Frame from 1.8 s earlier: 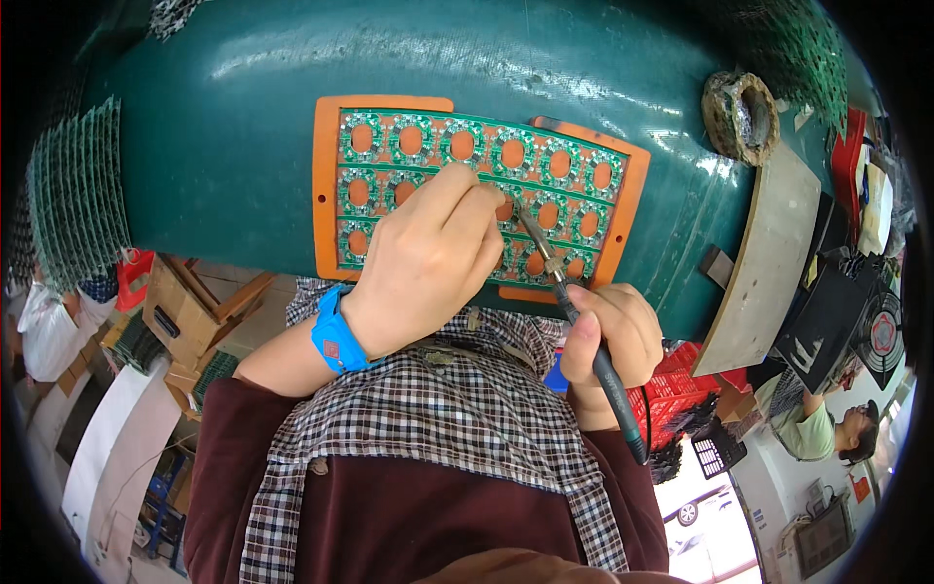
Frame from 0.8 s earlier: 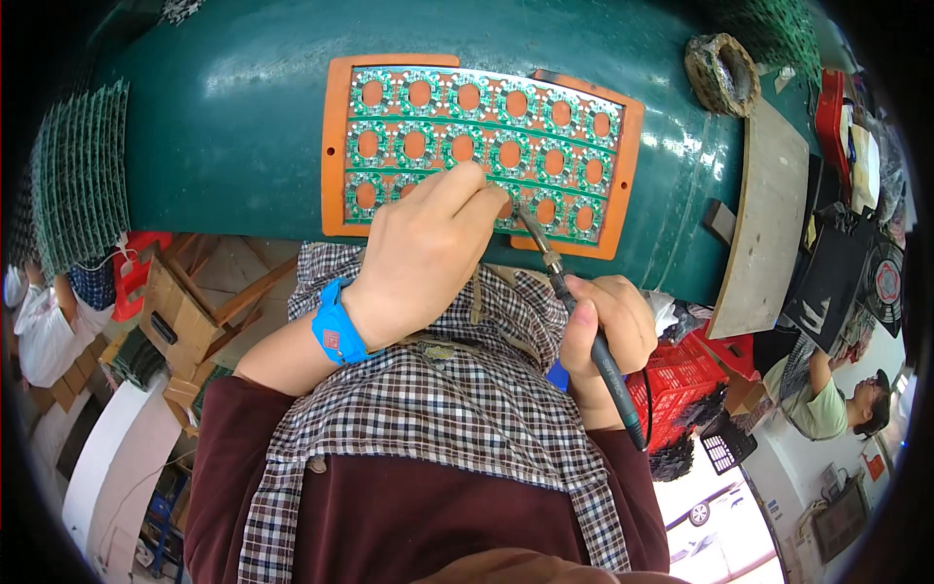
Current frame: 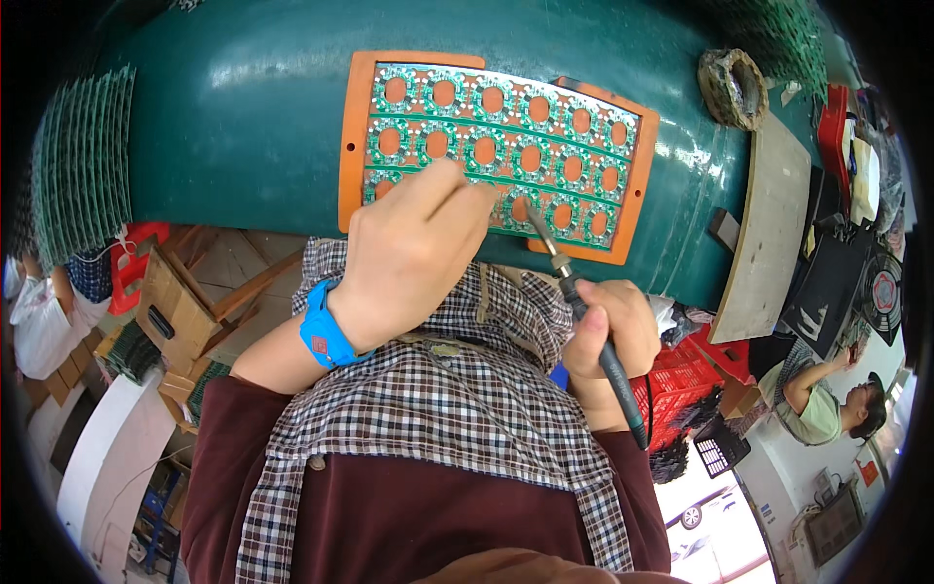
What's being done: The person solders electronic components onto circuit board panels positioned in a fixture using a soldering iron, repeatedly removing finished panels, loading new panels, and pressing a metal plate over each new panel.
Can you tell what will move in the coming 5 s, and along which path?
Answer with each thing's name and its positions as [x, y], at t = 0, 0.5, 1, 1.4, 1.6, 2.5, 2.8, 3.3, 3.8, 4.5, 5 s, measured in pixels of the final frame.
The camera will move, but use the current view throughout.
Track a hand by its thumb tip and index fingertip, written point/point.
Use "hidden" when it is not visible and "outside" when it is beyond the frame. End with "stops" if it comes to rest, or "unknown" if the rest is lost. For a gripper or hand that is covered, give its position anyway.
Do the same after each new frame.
soldering iron: [585, 315] [581, 291] [593, 252] [599, 261] [586, 245] [576, 307] [561, 327] [544, 325] [571, 282] [585, 239] [599, 240]
left hand: [475, 208]/[486, 193] [476, 187]/[490, 173] [483, 166]/[493, 142] [489, 172]/[505, 145] [479, 143]/[480, 128] [477, 205]/[473, 191] [476, 221]/[474, 211] [450, 227]/[455, 213] [471, 179]/[473, 168] [472, 140]/[476, 127] [264, 90]/[266, 87]
right hand: [580, 295]/[581, 280] [576, 271]/[579, 255] [588, 234]/[593, 218] [583, 247]/[589, 228] [572, 232]/[579, 208] [571, 288]/[570, 275] [556, 307]/[554, 295] [535, 308]/[534, 294] [560, 264]/[568, 244] [566, 219]/[574, 200] [597, 228]/[599, 209]

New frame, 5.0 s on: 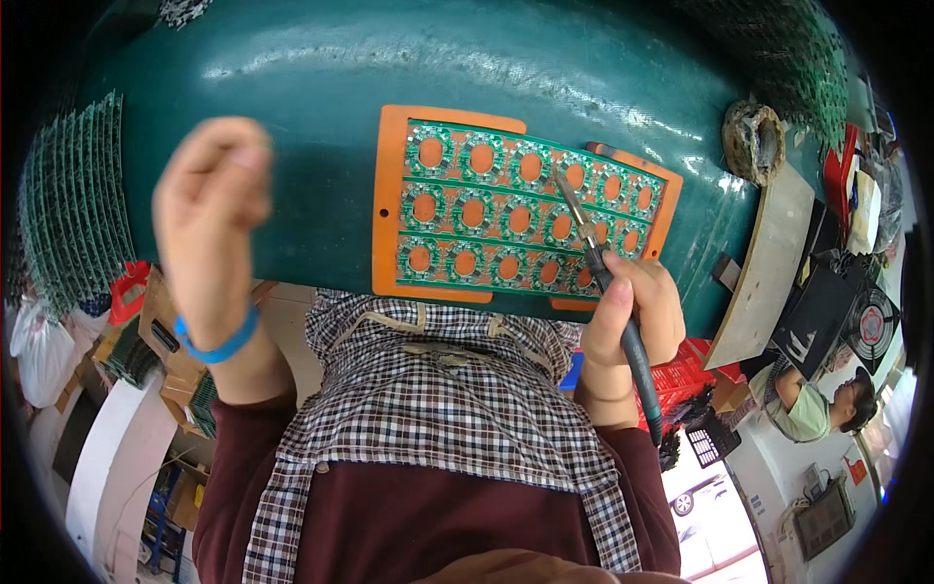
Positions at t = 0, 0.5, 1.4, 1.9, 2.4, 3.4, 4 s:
soldering iron: [609, 288] [630, 300] [576, 281] [571, 328] [567, 326] [730, 236] [547, 353]
thin solder wire: hidden hidden hidden hidden [490, 211] hidden [474, 232]
left hand: [268, 132]/[270, 127] [486, 175]/[491, 172] [477, 178]/[482, 164] [465, 218]/[474, 203] [456, 217]/[478, 203] [469, 243]/[475, 232] [451, 248]/[460, 237]
right hand: [607, 275]/[610, 257] [626, 296]/[637, 272] [563, 270]/[576, 245] [572, 317]/[573, 295] [563, 312]/[571, 291] [740, 214]/[767, 208] [542, 346]/[549, 325]

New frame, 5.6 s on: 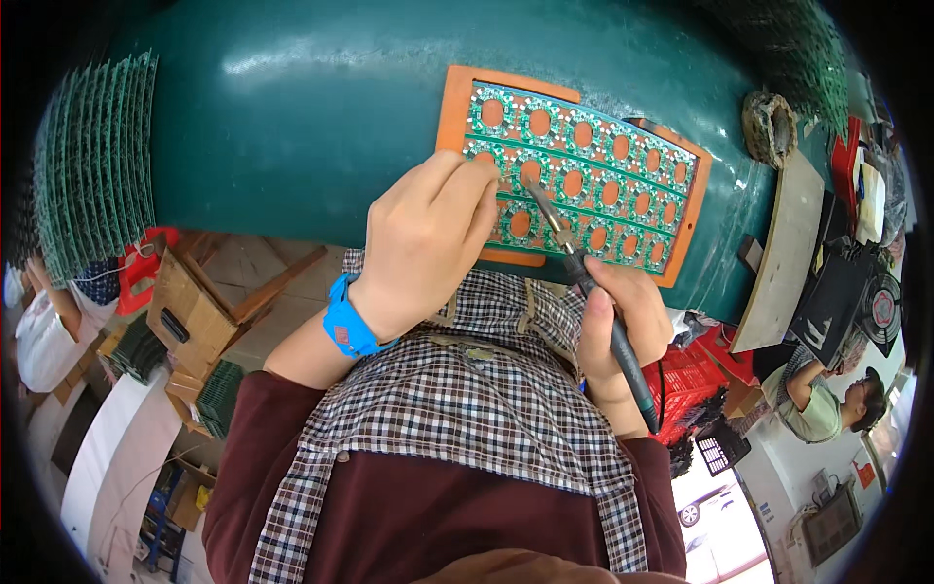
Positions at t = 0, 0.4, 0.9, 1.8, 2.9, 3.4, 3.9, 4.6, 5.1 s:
soldering iron: [595, 296] [596, 298] [596, 273] [589, 273] [556, 323] [566, 315] [575, 289] [577, 265] [566, 276]
thin solder wire: hidden hidden hidden hidden [479, 219] [483, 207] [458, 173] [442, 145] [461, 169]
left hand: [480, 189]/[488, 178] [484, 190]/[494, 175] [491, 167]/[500, 151] [460, 156]/[470, 141] [456, 218]/[474, 206] [452, 219]/[457, 208] [456, 179]/[457, 169] [439, 154]/[439, 145] [443, 175]/[449, 163]
right hand: [583, 287]/[593, 267] [580, 286]/[591, 263] [582, 259]/[594, 232] [578, 256]/[584, 231] [555, 309]/[552, 290] [541, 304]/[541, 284] [565, 267]/[570, 245] [565, 245]/[568, 224] [554, 255]/[556, 235]

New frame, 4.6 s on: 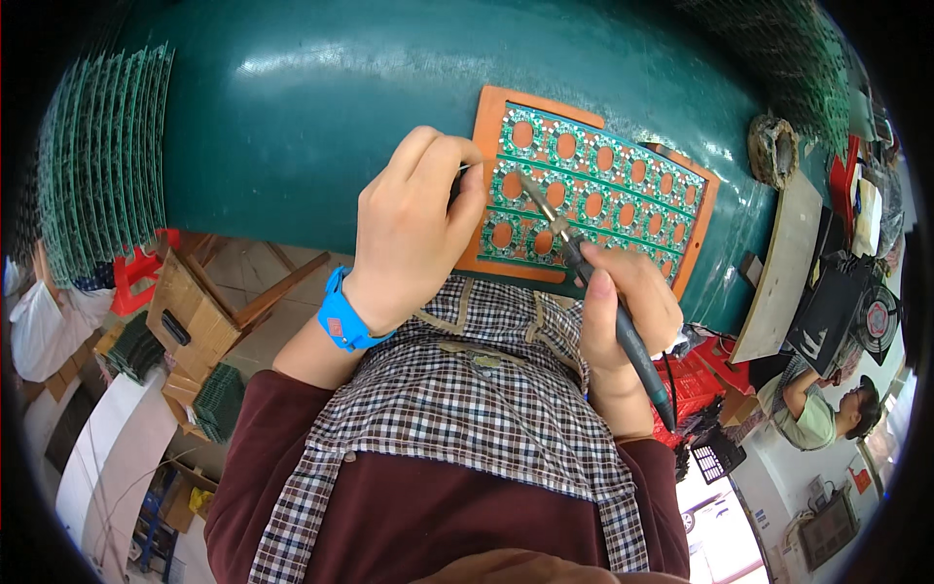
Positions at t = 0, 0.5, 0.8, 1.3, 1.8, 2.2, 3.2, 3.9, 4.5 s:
soldering iron: [597, 289] [586, 299] [600, 281] [589, 262] [584, 309] [627, 313] [723, 247] [715, 253] [822, 58]
green circuit board panel: [610, 209] [610, 209] [610, 209] [610, 209] [610, 209] [610, 209] [610, 209] [583, 211] hidden
thin solder wire: [470, 166] [487, 190] [469, 165] [504, 151] [428, 189] [463, 242] [411, 168] hidden hidden
left hand: [466, 175]/[468, 166] [468, 195]/[476, 184] [467, 177]/[470, 164] [490, 155]/[490, 144] [427, 173]/[427, 163] [461, 223]/[460, 224] [412, 159]/[417, 168] [435, 203]/[413, 192] [62, 279]/[51, 289]
right hand: [586, 269]/[590, 250] [576, 278]/[578, 260] [593, 268]/[598, 248] [569, 239]/[580, 216] [579, 294]/[582, 274] [637, 300]/[644, 281] [699, 230]/[708, 217] [704, 232]/[712, 224] unknown

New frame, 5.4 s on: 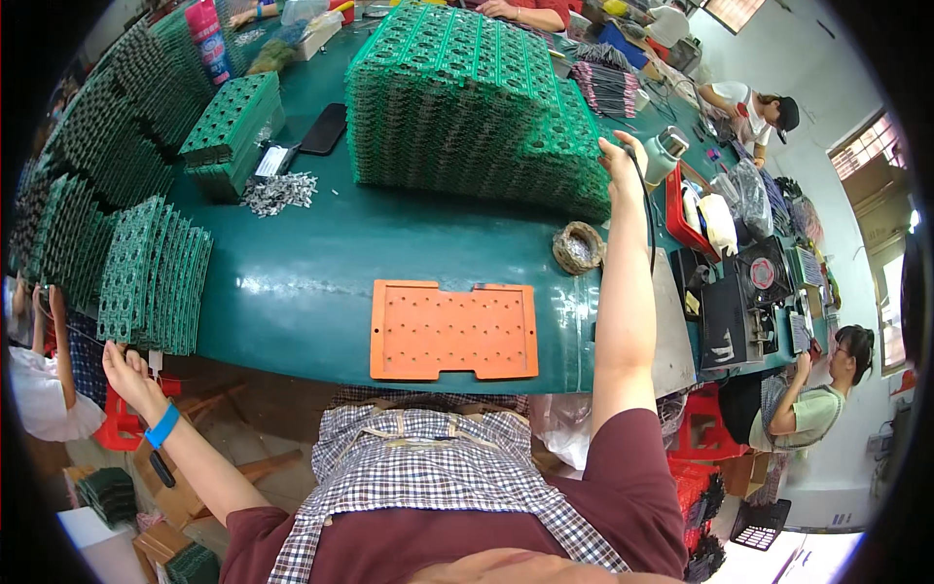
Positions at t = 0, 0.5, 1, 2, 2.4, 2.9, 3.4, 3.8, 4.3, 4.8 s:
soldering iron: [629, 150] [619, 165] [617, 158] [738, 292] [585, 244] [633, 255] [571, 298] [557, 353] [527, 313] [696, 406]
green circuit board panel: hidden hidden [571, 127] [592, 262] [463, 268] [481, 260] [446, 302] [454, 328] stops
thin solder wire: hidden [91, 342] [97, 357] hidden hidden [341, 361] [357, 373] [373, 384] [405, 384] [406, 378]
left hand: [107, 341]/[114, 339] [112, 358]/[117, 350] [120, 369]/[123, 361] [203, 377]/[217, 364] [283, 337]/[292, 325] [420, 334]/[422, 315] [276, 284]/[270, 302] [380, 356]/[373, 346] [412, 380]/[427, 352] [410, 371]/[425, 343]
right hand: [598, 139]/[613, 132] [602, 159]/[620, 146] [597, 155]/[618, 143] [699, 259]/[712, 238] [553, 253]/[559, 246] [588, 266]/[605, 261] [552, 332]/[543, 320] [540, 370]/[530, 354] [525, 344]/[514, 318] [679, 375]/[696, 367]

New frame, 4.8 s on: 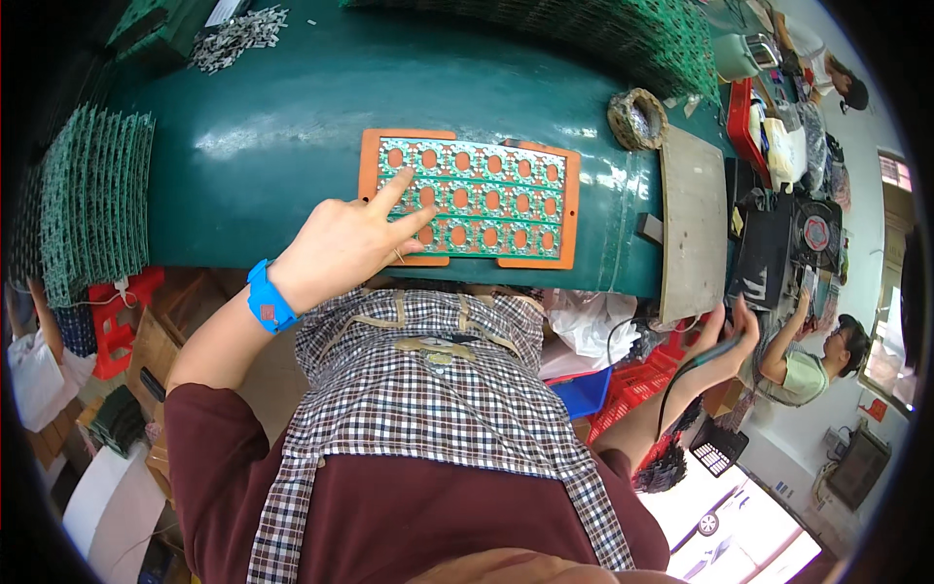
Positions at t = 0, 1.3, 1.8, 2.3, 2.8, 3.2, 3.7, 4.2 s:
soldering iron: [722, 346] [613, 212] [617, 233] [687, 387] [690, 341] [610, 256] [597, 246] [608, 250]
gray metal plate: [695, 223] [470, 202] [469, 210] [678, 274] [691, 211] stops
thin solder wire: [400, 257] hidden hidden hidden hidden hidden [399, 213] hidden
left hand: [405, 247]/[426, 211] [343, 182]/[337, 156] [346, 191]/[333, 164] [94, 176]/[113, 157] unknown
right hand: [714, 303]/[733, 303] [594, 210]/[603, 201] [605, 235]/[613, 224] [690, 362]/[698, 368] [694, 316]/[704, 319] [611, 266]/[613, 237] [590, 237]/[597, 226] [603, 245]/[608, 232]

